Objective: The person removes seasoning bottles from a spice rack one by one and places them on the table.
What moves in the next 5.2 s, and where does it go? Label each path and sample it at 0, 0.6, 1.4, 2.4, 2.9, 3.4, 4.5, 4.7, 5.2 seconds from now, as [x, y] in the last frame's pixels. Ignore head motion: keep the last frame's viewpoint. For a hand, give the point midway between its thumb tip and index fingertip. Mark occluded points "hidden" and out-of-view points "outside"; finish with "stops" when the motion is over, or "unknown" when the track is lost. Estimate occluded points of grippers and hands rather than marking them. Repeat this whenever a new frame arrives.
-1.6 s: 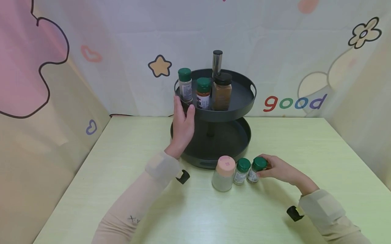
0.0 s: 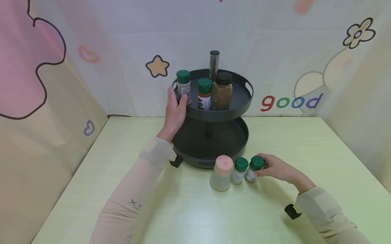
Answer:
right hand: [250, 166] [250, 166] [250, 166] [250, 161] [250, 155] [252, 143] [253, 117] [252, 114] [247, 104]

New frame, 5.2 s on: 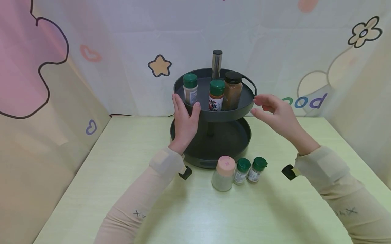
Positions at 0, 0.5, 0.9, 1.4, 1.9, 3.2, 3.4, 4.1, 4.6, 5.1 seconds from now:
black-lidded jar of brown spice: [232, 91] [232, 91] [232, 91] [232, 91] [232, 92] [236, 88] [238, 85] [246, 81] [255, 81] [264, 86]
right hand: [250, 105] [245, 96] [240, 93] [233, 92] [230, 93] [234, 87] [237, 85] [245, 80] [253, 80] [262, 84]

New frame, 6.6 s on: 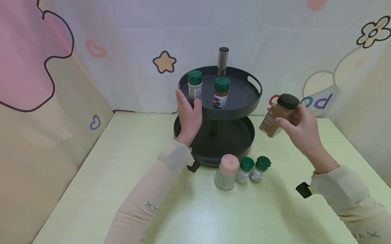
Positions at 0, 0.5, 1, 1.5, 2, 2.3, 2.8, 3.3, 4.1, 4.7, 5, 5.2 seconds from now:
black-lidded jar of brown spice: [279, 116] [282, 125] [285, 134] [284, 145] [282, 154] [280, 158] [278, 163] [278, 165] stops
right hand: [276, 112] [280, 122] [285, 132] [283, 142] [279, 150] [278, 155] [276, 161] [275, 163] [274, 164] [276, 155] [278, 150] [280, 146]

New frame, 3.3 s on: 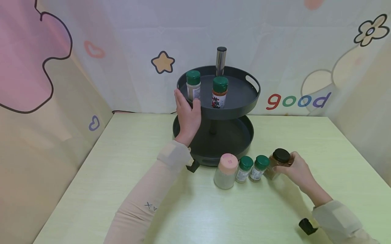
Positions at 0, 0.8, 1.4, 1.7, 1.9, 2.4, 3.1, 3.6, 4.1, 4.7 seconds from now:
right hand: [274, 162] [273, 163] [275, 153] [277, 149] [279, 145] [279, 135] [269, 125] [262, 115] [256, 104] [239, 92]

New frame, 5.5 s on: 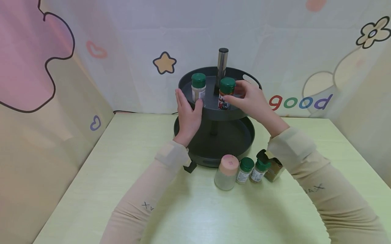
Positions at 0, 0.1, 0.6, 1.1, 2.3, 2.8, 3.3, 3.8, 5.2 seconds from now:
green-capped bottle of red seasoning: [226, 94] [226, 94] [227, 94] [227, 94] [232, 90] [237, 85] [243, 83] [254, 85] [278, 108]
right hand: [226, 94] [225, 95] [223, 97] [223, 97] [227, 88] [232, 84] [238, 81] [248, 83] [271, 105]

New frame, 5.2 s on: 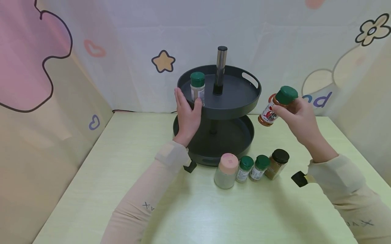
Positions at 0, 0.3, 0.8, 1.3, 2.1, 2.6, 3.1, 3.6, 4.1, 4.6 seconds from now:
green-capped bottle of red seasoning: [277, 106] [282, 112] [290, 120] [297, 126] [304, 137] [304, 145] [303, 154] [299, 160] [297, 164] [295, 165]
right hand: [270, 103] [274, 110] [282, 116] [290, 124] [297, 134] [296, 142] [295, 150] [291, 157] [289, 159] [288, 160]

